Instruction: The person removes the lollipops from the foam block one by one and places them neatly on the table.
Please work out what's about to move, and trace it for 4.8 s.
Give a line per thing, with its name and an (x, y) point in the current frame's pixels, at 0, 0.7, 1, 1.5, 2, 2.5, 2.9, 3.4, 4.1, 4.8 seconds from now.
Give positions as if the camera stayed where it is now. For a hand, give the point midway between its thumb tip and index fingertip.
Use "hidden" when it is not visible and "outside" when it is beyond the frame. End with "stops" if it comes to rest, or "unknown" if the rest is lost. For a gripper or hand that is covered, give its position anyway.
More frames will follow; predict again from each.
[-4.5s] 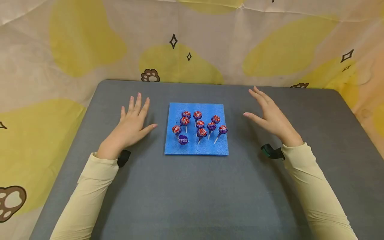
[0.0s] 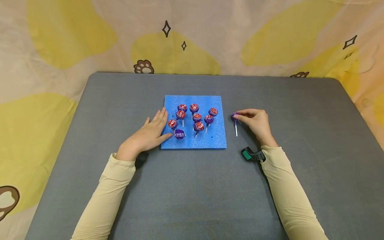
right hand: (233, 114) (236, 114) (239, 112) (237, 109) (225, 107) (215, 105) (214, 106) (212, 108) (211, 111) (211, 110)

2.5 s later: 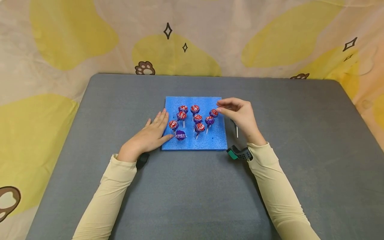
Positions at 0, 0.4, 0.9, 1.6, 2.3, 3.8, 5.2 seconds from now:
purple and red wrapped lollipop: (214, 113) (214, 113) (213, 113) (213, 113) (213, 113) (215, 111) (233, 105)
right hand: (216, 106) (215, 107) (213, 109) (212, 112) (211, 112) (214, 110) (232, 102)

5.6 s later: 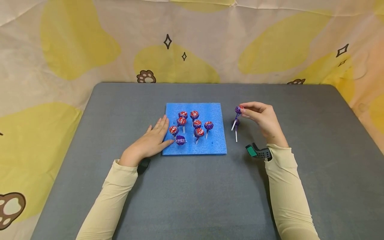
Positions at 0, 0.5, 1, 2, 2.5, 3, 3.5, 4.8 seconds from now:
purple and red wrapped lollipop: (238, 111) (243, 115) (245, 121) stops
right hand: (237, 109) (243, 111) (246, 117) (243, 119) (243, 119) (242, 119) (245, 115) (205, 125)

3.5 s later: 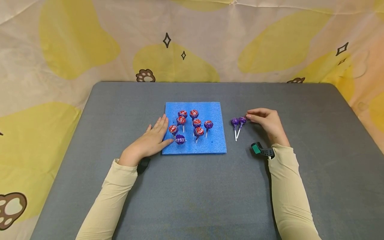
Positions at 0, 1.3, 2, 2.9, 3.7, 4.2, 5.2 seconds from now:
right hand: (245, 114) (205, 125) stops

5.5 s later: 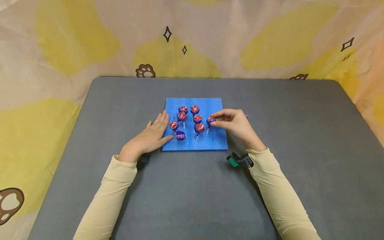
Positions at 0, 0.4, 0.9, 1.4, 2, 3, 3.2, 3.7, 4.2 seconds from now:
purple and red wrapped lollipop: (211, 121) (211, 121) (211, 121) (211, 121) (217, 115) (229, 111) (232, 111) (244, 110) (253, 115)
right hand: (209, 121) (209, 121) (209, 120) (210, 120) (216, 114) (229, 108) (232, 107) (244, 107) (252, 111)

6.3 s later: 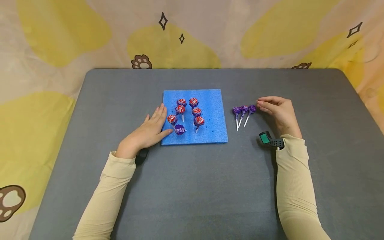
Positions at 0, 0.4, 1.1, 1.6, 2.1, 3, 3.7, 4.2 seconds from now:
purple and red wrapped lollipop: (199, 121) (199, 121) (199, 121) (199, 121) (198, 121) (199, 120) (204, 116) (206, 115)
right hand: (256, 100) (245, 100) (216, 110) (202, 119) (198, 123) (199, 121) (202, 117) (205, 115)

